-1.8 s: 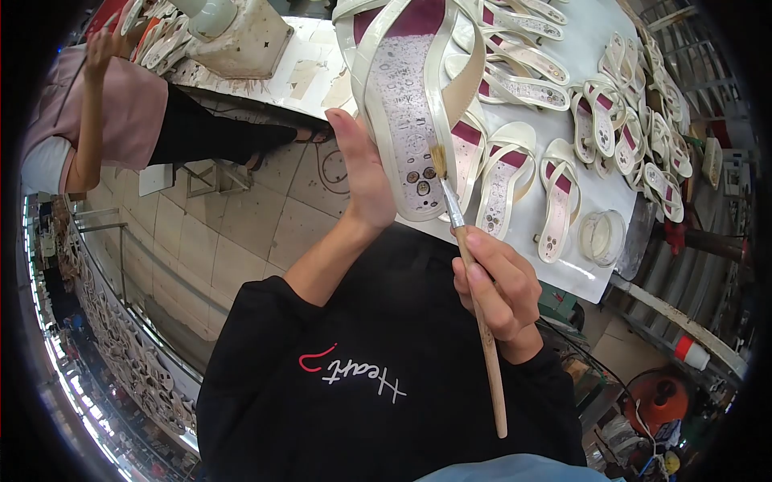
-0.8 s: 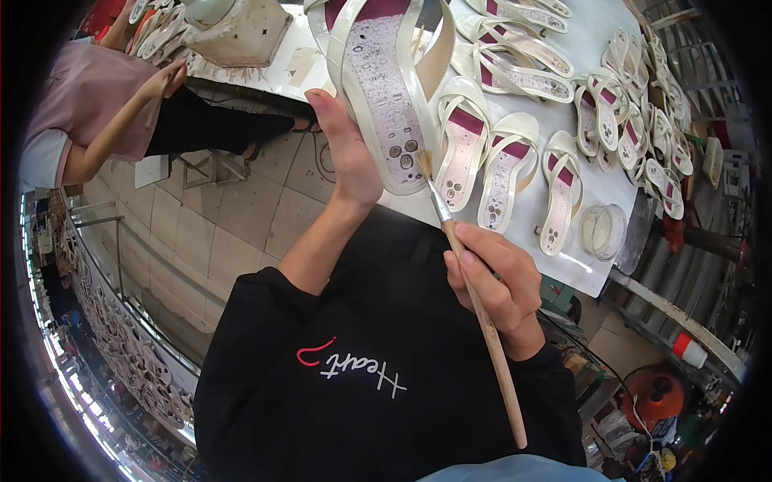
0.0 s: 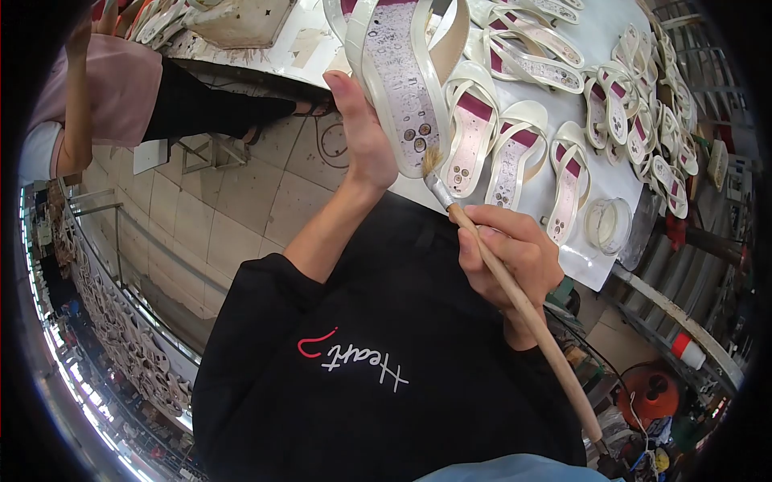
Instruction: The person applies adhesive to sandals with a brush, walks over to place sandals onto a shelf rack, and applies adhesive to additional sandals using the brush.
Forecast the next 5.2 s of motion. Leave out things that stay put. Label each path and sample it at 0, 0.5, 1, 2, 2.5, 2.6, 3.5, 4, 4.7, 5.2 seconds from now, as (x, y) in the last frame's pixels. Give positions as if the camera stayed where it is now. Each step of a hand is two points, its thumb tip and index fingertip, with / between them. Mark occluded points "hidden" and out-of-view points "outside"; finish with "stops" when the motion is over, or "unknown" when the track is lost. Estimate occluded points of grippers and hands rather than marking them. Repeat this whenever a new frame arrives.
wooden-handled glue brush: (519, 293) (557, 265) (566, 249) (589, 258) (574, 253) (570, 253) (535, 208) (545, 207) (544, 207) (538, 204)
white strappy sandal with lilac insole: (398, 66) (415, 69) (435, 81) (445, 107) (441, 104) (441, 103) (470, 111) stops
left hand: (320, 77)/(409, 48) (336, 87)/(425, 56) (363, 99)/(441, 69) (361, 91)/(459, 91) (356, 86)/(465, 97) (358, 86)/(470, 100) (409, 115)/(506, 118) (414, 117)/(505, 117) (410, 115)/(499, 110) (406, 109)/(494, 103)
right hand: (456, 229)/(490, 228) (481, 201)/(502, 211) (501, 188)/(522, 204) (557, 222)/(587, 217) (552, 221)/(585, 216) (548, 222)/(582, 217) (500, 159)/(531, 150) (517, 152)/(536, 144) (525, 143)/(541, 134) (514, 139)/(531, 132)

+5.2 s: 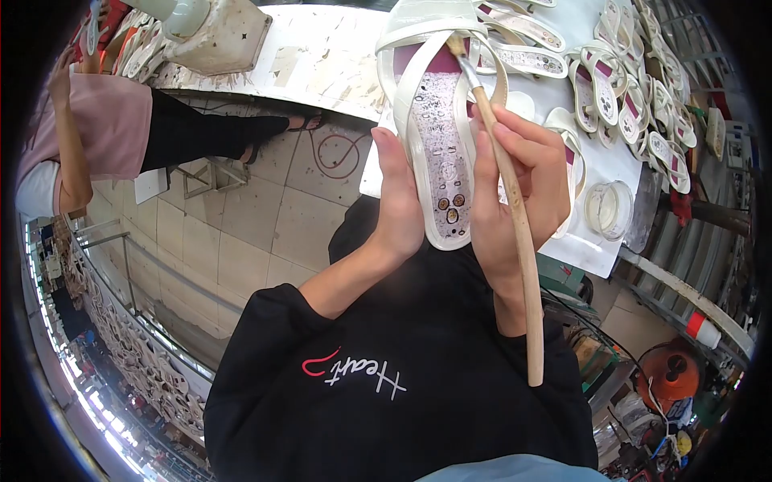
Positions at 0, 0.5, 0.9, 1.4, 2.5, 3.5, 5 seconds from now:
wooden-handled glue brush: (516, 202) (511, 211) (577, 241) (577, 242) (659, 244) (650, 253) (528, 270)
white strappy sandal with lilac insole: (439, 114) (417, 103) (338, 68) (280, 37) stops
white strappy sandal with pink insole: (459, 125) (459, 125) (459, 125) (459, 125) (492, 129) (488, 130) outside
left hand: (364, 125)/(463, 102) (345, 105)/(434, 94) (307, 56)/(339, 61) (254, 45)/(262, 54) (427, 116)/(465, 140) (429, 110)/(471, 130) (354, 90)/(416, 20)
right hand: (484, 138)/(500, 128) (471, 173)/(490, 160) (564, 218)/(576, 211) (562, 220)/(577, 212) (650, 226)/(650, 234) (643, 235)/(642, 240) (501, 249)/(541, 265)

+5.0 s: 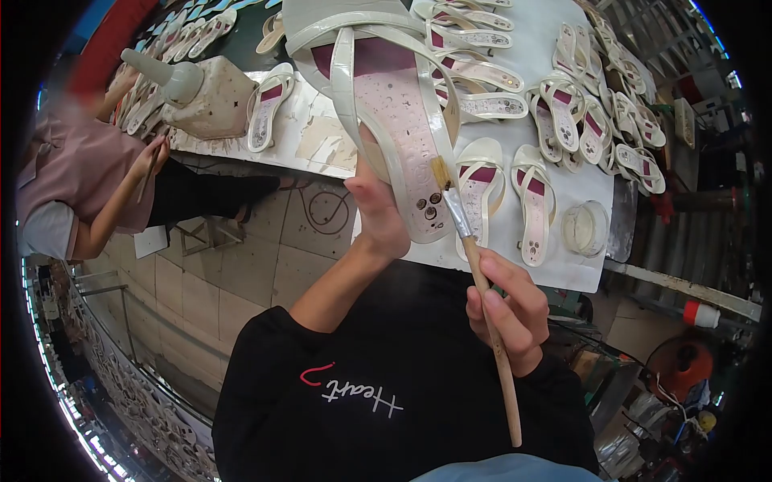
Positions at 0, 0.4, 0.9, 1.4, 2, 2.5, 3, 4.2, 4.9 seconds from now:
wooden-handled glue brush: (487, 296) (478, 298) (470, 305) (466, 309) (473, 312) (490, 317) (529, 283) (542, 256) (571, 264)
white strappy sandal with pink insole: (392, 111) (377, 114) (358, 116) (353, 119) (359, 125) (366, 136) (379, 145) (401, 156) (408, 167)
left hand: (339, 187)/(381, 104) (327, 186)/(360, 103) (306, 180)/(340, 100) (298, 178)/(329, 105) (307, 176)/(334, 102) (323, 179)/(352, 109) (336, 178)/(370, 115) (354, 192)/(393, 129) (338, 168)/(420, 148)
right hand: (466, 284)/(494, 291) (458, 283)/(483, 287) (448, 287)/(471, 286) (442, 289)/(469, 285) (441, 284)/(469, 276) (445, 273)/(473, 274) (461, 238)/(482, 256) (482, 211)/(498, 239) (570, 251)/(577, 248)

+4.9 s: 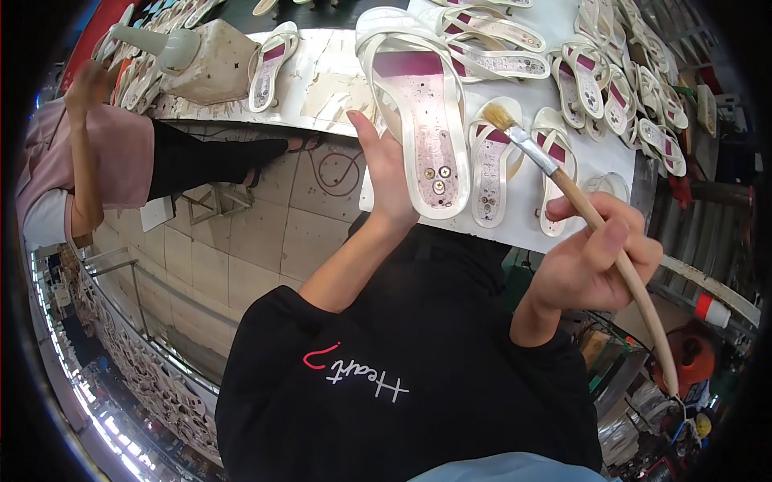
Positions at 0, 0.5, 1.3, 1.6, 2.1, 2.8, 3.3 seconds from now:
wooden-handled glue brush: (609, 239) (512, 211) (494, 202) (520, 202) (497, 206) (520, 208) (504, 203)
white strappy sandal with pink insole: (420, 111) (431, 115) (435, 102) (434, 119) (439, 112) (436, 118) (436, 118)
left hand: (340, 119)/(433, 99) (382, 163)/(455, 110) (417, 195)/(458, 120) (407, 187)/(450, 113) (410, 190)/(452, 122) (405, 186)/(459, 114) (417, 191)/(460, 121)
right hand: (611, 223)/(615, 221) (482, 180)/(519, 177) (456, 174)/(492, 167) (485, 163)/(511, 160) (466, 178)/(500, 170) (488, 161)/(511, 157) (473, 168)/(497, 162)

